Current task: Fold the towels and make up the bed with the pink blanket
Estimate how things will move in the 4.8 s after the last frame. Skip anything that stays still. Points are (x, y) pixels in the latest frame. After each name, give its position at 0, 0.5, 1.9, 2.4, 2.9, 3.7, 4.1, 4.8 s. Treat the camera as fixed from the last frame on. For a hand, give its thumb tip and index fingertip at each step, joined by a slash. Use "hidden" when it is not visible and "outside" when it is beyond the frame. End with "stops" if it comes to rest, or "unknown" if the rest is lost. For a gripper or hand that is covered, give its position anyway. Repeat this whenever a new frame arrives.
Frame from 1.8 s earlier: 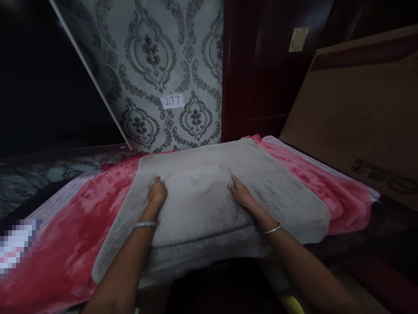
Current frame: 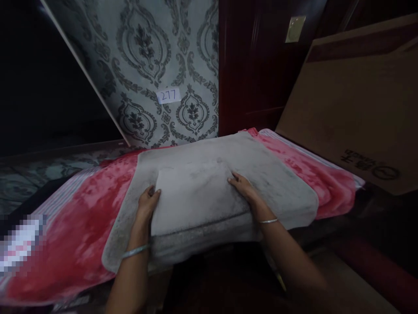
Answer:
small folded grey towel: (196, 196) (197, 196) (195, 199) (194, 198) (193, 200) (194, 183) (197, 197) (198, 197)
left hand: (160, 190)/(155, 185) (164, 192)/(162, 187) (161, 192)/(162, 190) (153, 194)/(155, 186) (151, 205)/(160, 194) (154, 162)/(156, 171) unknown

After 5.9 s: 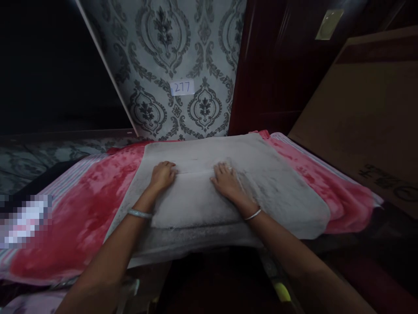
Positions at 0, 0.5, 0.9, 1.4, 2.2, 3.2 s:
left hand: (175, 172)/(177, 168) (187, 175)/(182, 167) (183, 171)/(183, 167) (195, 168)/(193, 161) (178, 168)/(176, 167) (170, 177)/(170, 177)
right hand: (212, 177)/(215, 167) (213, 174)/(217, 166) (212, 172)/(216, 164) (206, 167)/(207, 161) (221, 169)/(220, 166) (233, 170)/(231, 169)

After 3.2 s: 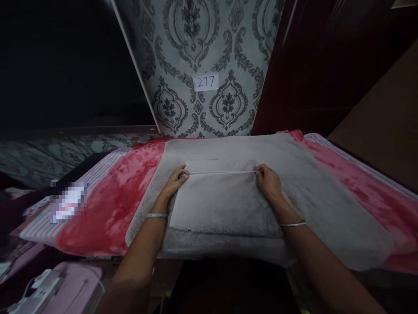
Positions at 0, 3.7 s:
right hand: (257, 174)/(254, 172) (275, 198)/(267, 191)

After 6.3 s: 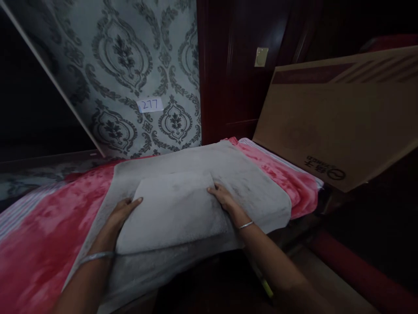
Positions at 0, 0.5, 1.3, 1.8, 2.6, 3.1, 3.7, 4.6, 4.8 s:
small folded grey towel: (174, 211) (175, 210) (180, 211) (180, 209) (184, 208) (192, 196) stops
left hand: (143, 195)/(137, 196) (145, 199)/(141, 198) (151, 188)/(149, 179) (142, 214)/(135, 208) (151, 203)/(151, 200) (164, 187)/(162, 181) (191, 220)/(192, 205) (195, 201)/(197, 188) (193, 189)/(190, 178)
right hand: (207, 188)/(204, 184) (205, 189)/(203, 185) (218, 220)/(216, 222) (208, 187)/(206, 183) (206, 187)/(204, 187) (215, 183)/(210, 176) (219, 198)/(219, 182) (203, 196)/(197, 185) (200, 188)/(198, 177)

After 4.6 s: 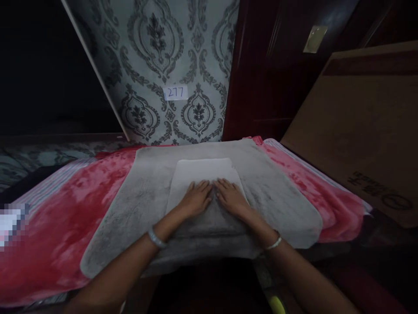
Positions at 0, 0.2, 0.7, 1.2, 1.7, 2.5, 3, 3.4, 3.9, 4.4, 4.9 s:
small folded grey towel: (207, 194) (207, 195) (206, 197) (207, 198) (206, 201) (206, 202) (207, 203) (208, 195) (207, 192) (208, 192) (206, 195)
left hand: (208, 198)/(212, 185) (207, 185)/(205, 173) (192, 176)/(190, 169) (179, 162)/(177, 166) (176, 165)/(177, 169) (175, 163)/(177, 170) unknown
right hand: (217, 194)/(212, 182) (215, 185)/(214, 174) (217, 182)/(216, 173) (231, 163)/(230, 168) (231, 165)/(231, 165) (234, 163)/(230, 169) (232, 167)/(232, 168) (237, 172)/(235, 177) (237, 184)/(237, 185) (244, 194)/(240, 196) (241, 194)/(240, 193)

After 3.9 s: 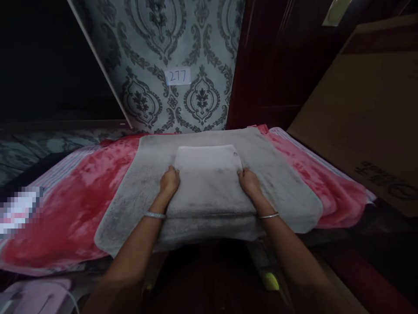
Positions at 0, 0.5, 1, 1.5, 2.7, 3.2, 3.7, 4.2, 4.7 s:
left hand: (177, 172)/(175, 171) (173, 182)/(175, 181) (172, 180)/(173, 181) unknown
right hand: (239, 172)/(239, 173) (246, 181)/(241, 183) (243, 181)/(241, 181) (236, 165)/(235, 167) (238, 162)/(236, 168) (235, 160)/(233, 160) (239, 184)/(238, 176) (238, 183)/(237, 172) (208, 195)/(204, 180)

